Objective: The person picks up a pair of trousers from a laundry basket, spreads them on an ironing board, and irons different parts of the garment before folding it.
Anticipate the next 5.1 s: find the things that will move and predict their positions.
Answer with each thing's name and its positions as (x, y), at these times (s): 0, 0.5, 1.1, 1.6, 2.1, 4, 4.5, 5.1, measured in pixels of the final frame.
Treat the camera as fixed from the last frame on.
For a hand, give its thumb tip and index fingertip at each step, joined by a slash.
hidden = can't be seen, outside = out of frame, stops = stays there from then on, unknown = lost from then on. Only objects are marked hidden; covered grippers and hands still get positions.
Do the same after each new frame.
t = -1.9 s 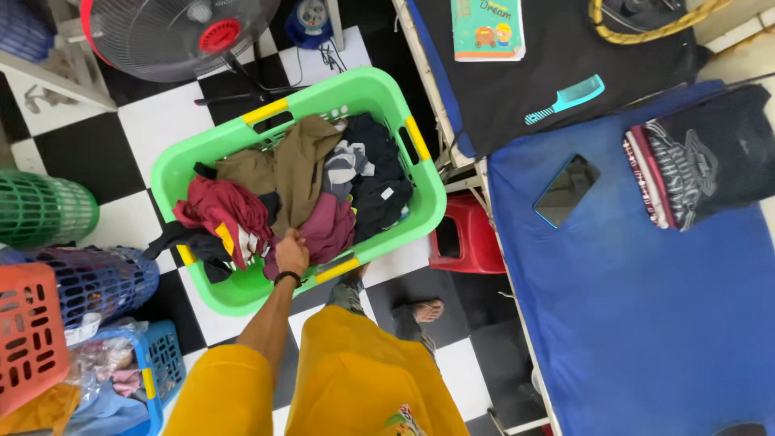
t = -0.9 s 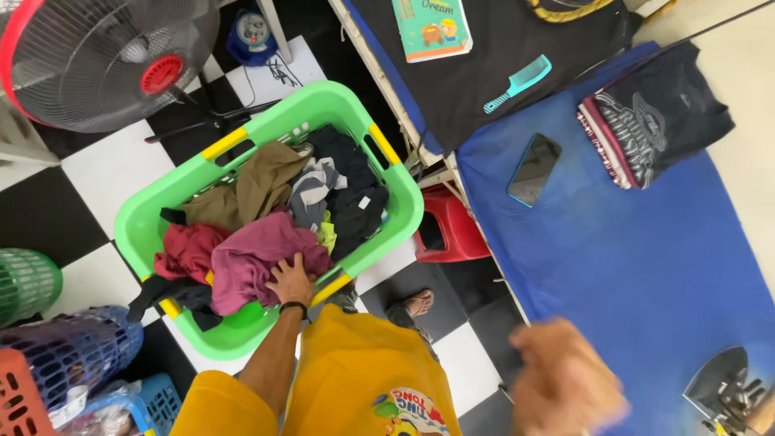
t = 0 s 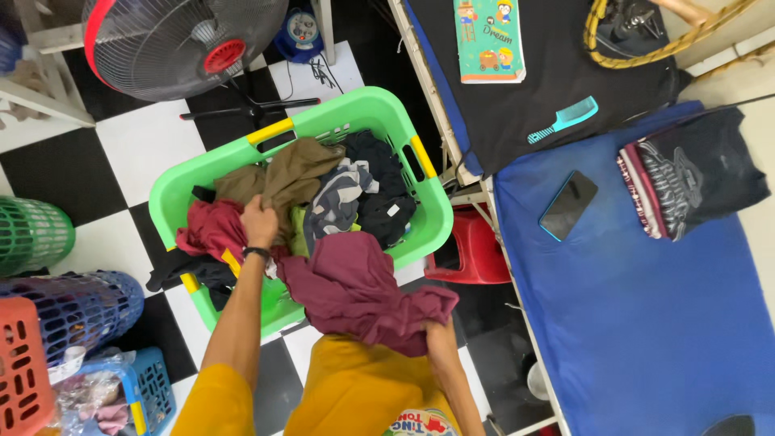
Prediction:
olive-brown trousers: (288, 177) (310, 160) (333, 114) (603, 412) outside outside (760, 358) (664, 323)
maroon garment: (361, 294) (377, 237) (476, 216) stops
left hand: (268, 200)/(265, 196) (270, 193)/(279, 180) unknown
right hand: (420, 332)/(421, 311) (425, 246)/(443, 232) (430, 204)/(434, 174) outside outside outside outside outside

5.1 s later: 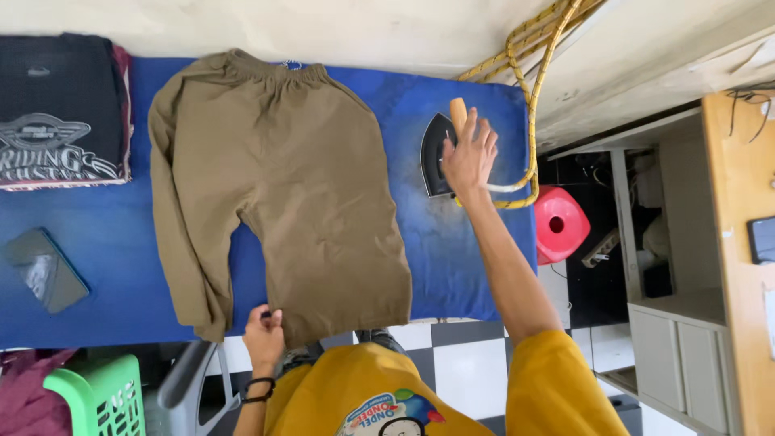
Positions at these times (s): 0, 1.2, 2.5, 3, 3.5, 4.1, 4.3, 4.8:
olive-brown trousers: (276, 176) (276, 186) (272, 173) (276, 178) (278, 175) (272, 196) (261, 184) (258, 177)
black iron with wooden handle: (448, 153) (448, 153) (448, 153) (448, 153) (419, 161) (325, 153) (288, 165) (402, 181)
left hand: (278, 314)/(268, 308) (292, 330)/(289, 328) (357, 181)/(355, 166) (330, 162)/(330, 138) (257, 132)/(257, 121) (181, 208)/(167, 220) (151, 182)/(139, 199) (272, 289)/(251, 260)
right hand: (446, 154)/(465, 121) (423, 336)/(430, 320) (442, 164)/(475, 139) (447, 158)/(491, 135) (419, 140)/(430, 163) (321, 132)/(326, 115) (273, 151)/(299, 159) (405, 156)/(424, 178)

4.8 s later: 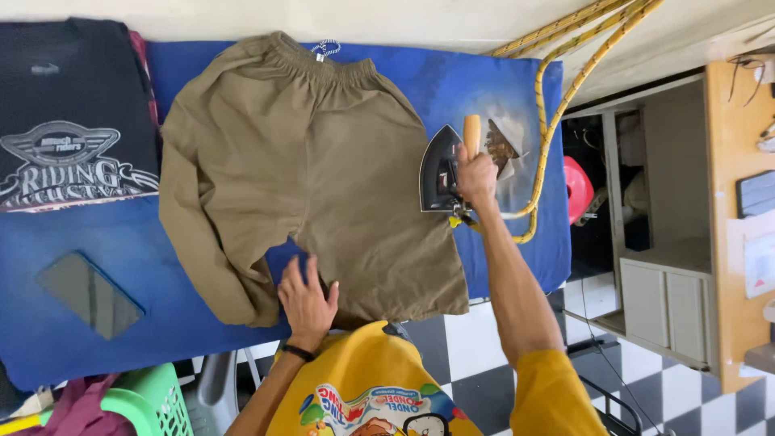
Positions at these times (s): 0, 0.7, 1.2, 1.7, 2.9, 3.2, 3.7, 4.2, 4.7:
olive-brown trousers: (309, 176) (298, 184) (314, 200) (330, 203) (309, 146) (313, 150) stops
black iron with wooden handle: (452, 170) (364, 237) (436, 228) (399, 303) (513, 227) (513, 227) (505, 232) (419, 200) (439, 239)
left hand: (336, 289)/(312, 263) (355, 329)/(347, 327) (358, 359)/(348, 349) (336, 366)/(331, 342) (270, 123)/(271, 141) (334, 251)/(319, 256) (411, 264)/(406, 241) (355, 269)/(348, 243) (334, 292)/(325, 257)
right hand: (459, 145)/(474, 166) (348, 220)/(372, 214) (439, 197)/(456, 213) (386, 310)/(405, 299) (442, 74)/(444, 64) (421, 247)/(427, 219) (512, 242)/(518, 221) (421, 183)/(434, 192) (444, 231)/(453, 245)

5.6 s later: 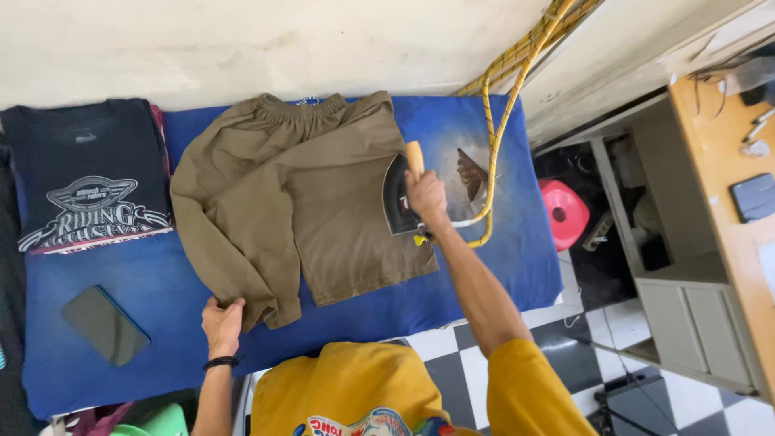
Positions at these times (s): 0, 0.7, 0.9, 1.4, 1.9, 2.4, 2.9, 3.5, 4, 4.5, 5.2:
olive-brown trousers: (303, 200) (302, 199) (302, 191) (314, 193) (331, 204) (332, 194) (347, 163) (349, 164) (348, 174) stops
black iron with wooden handle: (408, 194) (483, 143) stops
left hand: (243, 302)/(228, 301) (252, 304)/(223, 325) (229, 315)/(222, 324) (254, 330)/(215, 337) (260, 368)/(255, 372) (241, 171)/(211, 172) (278, 120)/(240, 105) (328, 307)/(323, 278) (262, 320)/(263, 303) (267, 331)/(259, 321) (260, 187)/(249, 195)
right hand: (404, 169)/(426, 178) (413, 208)/(446, 196) (454, 192)/(459, 188) (315, 324)/(336, 315) (362, 346)/(365, 345) (392, 141)/(421, 132) (423, 120)/(434, 108) (364, 307)/(380, 269) (366, 301)/(375, 278) (401, 306)/(395, 287) (349, 229)/(366, 199)

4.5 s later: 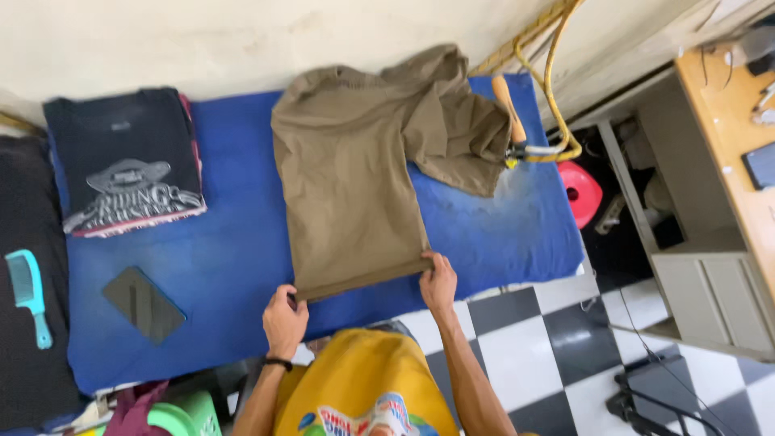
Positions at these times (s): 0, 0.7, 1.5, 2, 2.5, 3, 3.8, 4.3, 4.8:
left hand: (302, 306)/(295, 296) (289, 167)/(278, 176) (292, 246)/(271, 260) (321, 171)/(311, 148) (389, 166)/(383, 140) (353, 184)/(357, 164) (373, 191)/(370, 164) (392, 225)/(394, 195) (388, 246)/(385, 221)
right hand: (430, 277)/(423, 259) (376, 205)/(391, 174) (375, 260)/(378, 230) (395, 171)/(403, 155) (510, 103)/(523, 88) (407, 201)/(410, 197) (412, 152)/(422, 157) (411, 263)/(420, 266) (423, 273)/(424, 283)

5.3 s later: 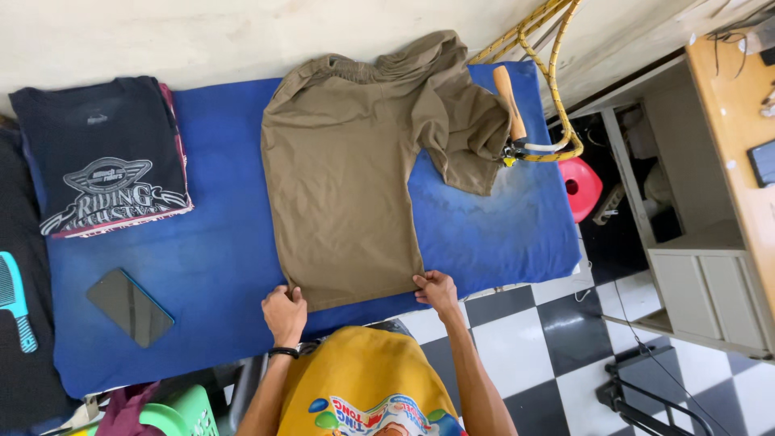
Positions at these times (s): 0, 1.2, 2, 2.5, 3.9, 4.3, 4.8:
black iron with wooden handle: (504, 109) (602, 115) (378, 147) (299, 175) (341, 201) (367, 202) (366, 230)
left hand: (300, 289)/(291, 289) (421, 284)/(426, 261) (311, 281)/(299, 252) (289, 297)/(283, 301) (307, 319)/(297, 310) (416, 304)/(415, 277) (385, 326)/(381, 327)
right hand: (415, 284)/(419, 287) (607, 120)/(616, 123) (381, 128)/(396, 142) (289, 163)/(315, 162) (336, 191)/(356, 195) (357, 190)/(373, 203) (366, 224)/(379, 230)

